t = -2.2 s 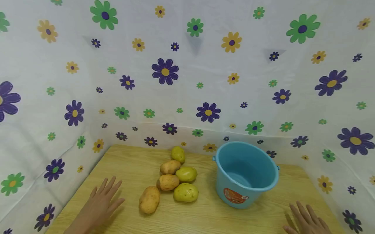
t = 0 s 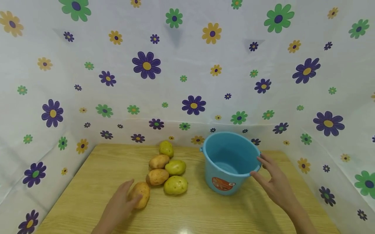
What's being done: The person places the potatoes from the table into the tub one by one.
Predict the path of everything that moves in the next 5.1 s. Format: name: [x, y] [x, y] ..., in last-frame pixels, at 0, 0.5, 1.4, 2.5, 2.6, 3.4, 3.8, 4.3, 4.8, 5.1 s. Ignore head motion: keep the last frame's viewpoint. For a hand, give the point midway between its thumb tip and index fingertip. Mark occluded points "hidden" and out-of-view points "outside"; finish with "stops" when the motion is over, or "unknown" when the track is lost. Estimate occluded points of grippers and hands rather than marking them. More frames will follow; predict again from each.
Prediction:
large brown potato: [140, 195] [140, 194] [140, 193] [158, 170] [160, 168] [192, 144] [210, 142] [225, 143] [233, 144] [234, 144]
left hand: [140, 184] [144, 188] [144, 188] [162, 165] [164, 163] [194, 142] [213, 141] [226, 141] [233, 144] [233, 143]

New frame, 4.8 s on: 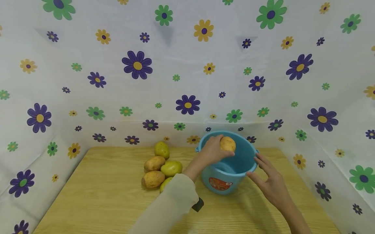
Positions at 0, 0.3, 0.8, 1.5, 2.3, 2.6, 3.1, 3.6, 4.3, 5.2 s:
large brown potato: [227, 145] [228, 145] [231, 169] stops
left hand: [228, 143] [229, 142] [229, 141] [223, 137] [198, 139] [186, 142] [169, 150] [157, 157] [148, 169] [151, 178]

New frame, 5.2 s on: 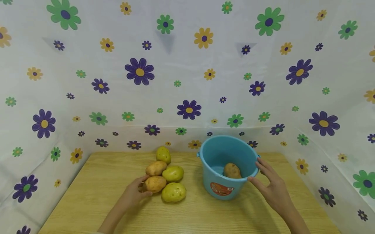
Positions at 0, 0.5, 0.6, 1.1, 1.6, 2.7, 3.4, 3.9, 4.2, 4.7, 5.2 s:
oblong brown potato: [155, 184] [155, 184] [155, 184] [155, 186] [155, 182] [176, 168] [192, 156] [202, 152] [208, 148] [218, 146] [222, 146]
left hand: [153, 183] [153, 182] [153, 182] [153, 184] [153, 180] [174, 167] [189, 157] [199, 151] [205, 148] [214, 145] [218, 146]

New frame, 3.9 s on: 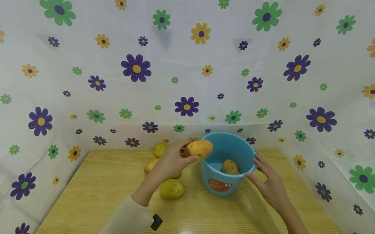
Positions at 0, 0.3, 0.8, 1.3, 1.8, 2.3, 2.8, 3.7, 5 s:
oblong brown potato: [199, 149] [204, 145] [214, 143] [219, 143] [222, 143] [219, 155] [217, 169] [217, 169] hidden
left hand: [196, 148] [202, 145] [212, 142] [216, 143] [218, 141] [218, 140] [213, 139] [190, 146] [168, 178]

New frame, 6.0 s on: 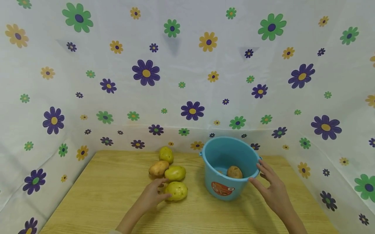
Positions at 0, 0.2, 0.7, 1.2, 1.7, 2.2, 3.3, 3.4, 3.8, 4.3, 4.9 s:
spotted yellow-green potato: [176, 191] [176, 191] [176, 191] [177, 190] [178, 190] [179, 192] [181, 175] [181, 173] [187, 163] [199, 154] [214, 150]
left hand: [172, 186] [173, 187] [175, 188] [176, 188] [177, 188] [179, 190] [179, 175] [179, 173] [185, 162] [197, 153] [212, 149]

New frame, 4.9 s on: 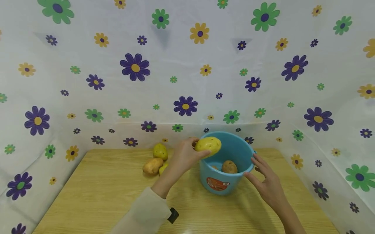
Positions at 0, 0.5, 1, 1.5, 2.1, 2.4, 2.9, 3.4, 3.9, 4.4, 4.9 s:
spotted yellow-green potato: [208, 146] [217, 146] [219, 143] [214, 164] stops
left hand: [206, 145] [215, 143] [217, 140] [218, 139] [202, 142] [190, 146] [164, 154] [152, 158] [149, 161] [149, 164] [151, 164]

